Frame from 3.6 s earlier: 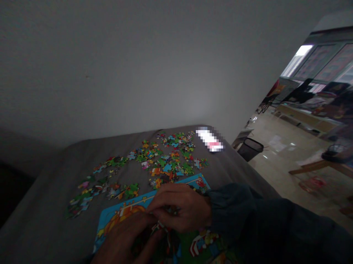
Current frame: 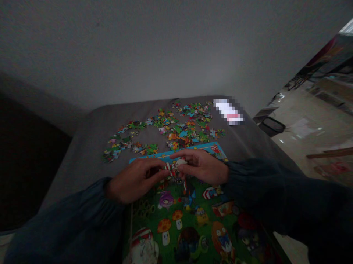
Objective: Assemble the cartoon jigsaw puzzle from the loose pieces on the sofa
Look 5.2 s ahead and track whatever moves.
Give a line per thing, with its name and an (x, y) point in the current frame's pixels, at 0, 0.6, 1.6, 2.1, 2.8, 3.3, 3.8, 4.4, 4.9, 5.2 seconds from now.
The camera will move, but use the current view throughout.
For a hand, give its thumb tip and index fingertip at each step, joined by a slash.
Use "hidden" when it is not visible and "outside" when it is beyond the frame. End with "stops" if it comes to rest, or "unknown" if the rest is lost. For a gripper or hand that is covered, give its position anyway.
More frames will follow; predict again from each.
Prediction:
red-and-white striped puzzle piece: (172, 171) (174, 193) (196, 212) stops
white and green puzzle piece: (181, 163) (184, 183) (198, 194) (197, 193) (196, 192) (195, 191) hidden hidden hidden hidden
green and red puzzle piece: (163, 187) (157, 188) (171, 198) hidden hidden hidden (191, 185) hidden hidden hidden
left hand: (171, 172)/(170, 179) (163, 187)/(159, 190) (176, 211)/(185, 200) unknown
right hand: (176, 169)/(169, 161) (175, 193)/(165, 188) (199, 203)/(185, 197) (193, 215)/(187, 210) outside/(193, 238) (213, 219)/(205, 211) (211, 193)/(200, 182) (208, 182)/(202, 178) (208, 179)/(199, 175) (206, 190)/(194, 185)

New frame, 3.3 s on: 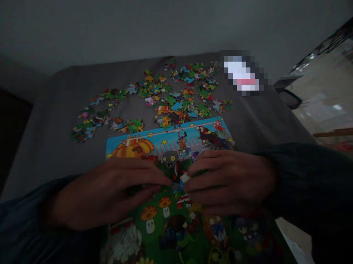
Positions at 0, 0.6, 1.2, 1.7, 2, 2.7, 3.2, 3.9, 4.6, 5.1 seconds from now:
red-and-white striped puzzle piece: (184, 200) (184, 200) (184, 200) (184, 200) (184, 200) (188, 180) (187, 178) (191, 177) (188, 174) (188, 172)
white and green puzzle piece: (185, 178) hidden hidden hidden hidden hidden hidden (202, 154) (201, 156) (198, 169)
left hand: (154, 183)/(171, 184) (177, 179)/(185, 168) (187, 175)/(190, 168) (176, 176)/(191, 175) (187, 192)/(183, 195) (186, 186)/(184, 182) (187, 185)/(183, 181) (194, 211)/(201, 208) (178, 174)/(189, 172) (180, 177)/(187, 171)
right hand: (204, 214)/(194, 201) (205, 180)/(192, 166) (202, 168)/(195, 162) (202, 165)/(191, 160) (198, 176)/(185, 170) (205, 195)/(194, 173) (203, 186)/(193, 179) (217, 166)/(203, 147) (208, 161)/(198, 153) (198, 187)/(181, 179)

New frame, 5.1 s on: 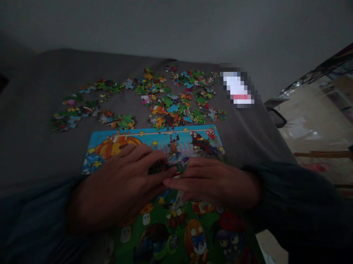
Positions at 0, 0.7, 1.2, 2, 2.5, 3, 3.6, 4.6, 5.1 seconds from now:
white and green puzzle piece: (186, 176) (177, 199) (177, 197) (177, 194) (176, 196) (177, 196) stops
left hand: (167, 182)/(174, 177) (159, 204)/(186, 193) (165, 206)/(178, 198) (159, 199)/(177, 196) (159, 196)/(180, 191) (161, 197)/(182, 191) (161, 200)/(178, 195) (160, 200)/(178, 194) (165, 208)/(177, 193)
right hand: (184, 195)/(167, 185) (187, 229)/(186, 219) (185, 218)/(190, 212) (190, 218)/(191, 212) (180, 227)/(188, 207) (178, 227)/(189, 202) (180, 226)/(183, 209) (183, 223)/(183, 206) (185, 208)/(188, 204)

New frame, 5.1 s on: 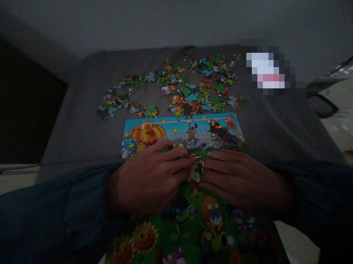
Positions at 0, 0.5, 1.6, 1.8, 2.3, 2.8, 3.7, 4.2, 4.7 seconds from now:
red-and-white striped puzzle piece: (195, 160) (180, 196) (130, 194) stops
white and green puzzle piece: (194, 174) (182, 207) (134, 208) stops
left hand: (184, 182)/(193, 172) (181, 251)/(187, 220) (108, 240)/(133, 215) (108, 238)/(133, 214) (92, 235)/(121, 212) (167, 121)/(163, 118) (155, 160)/(169, 132) (154, 165)/(170, 134) (135, 107)/(139, 99)
right hand: (200, 185)/(204, 183) (211, 177)/(218, 178) (208, 182)/(214, 182) (208, 182)/(214, 182) (208, 183)/(213, 182) (205, 177)/(199, 175) (187, 195)/(169, 173) (187, 200)/(169, 177) (201, 169)/(192, 169)

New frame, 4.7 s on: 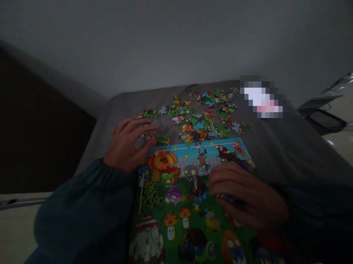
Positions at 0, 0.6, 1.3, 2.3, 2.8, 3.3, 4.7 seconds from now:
left hand: (154, 138)/(157, 131) (131, 132)/(130, 127) unknown
right hand: (219, 198)/(211, 199) (230, 183)/(256, 201) (240, 122)/(263, 136) (235, 125)/(251, 138) (233, 122)/(249, 136) (230, 126)/(247, 137) (216, 177)/(205, 169)

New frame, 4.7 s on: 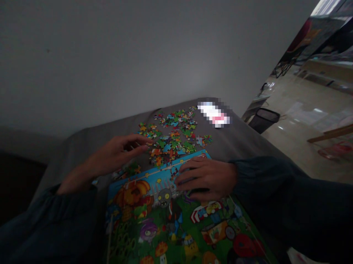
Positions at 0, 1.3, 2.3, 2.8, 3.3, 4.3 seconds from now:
orange puzzle piece: hidden hidden hidden (153, 152) (152, 152) (132, 144)
left hand: (150, 148)/(151, 145) (149, 147)/(152, 145) (163, 168)/(164, 153) (149, 160)/(146, 154) (155, 154)/(151, 151) (134, 143)/(134, 148)
right hand: (190, 199)/(179, 193) (189, 194)/(175, 186) (183, 157)/(175, 148) (175, 152)/(172, 149) (179, 151)/(173, 149) (179, 141)/(173, 140)

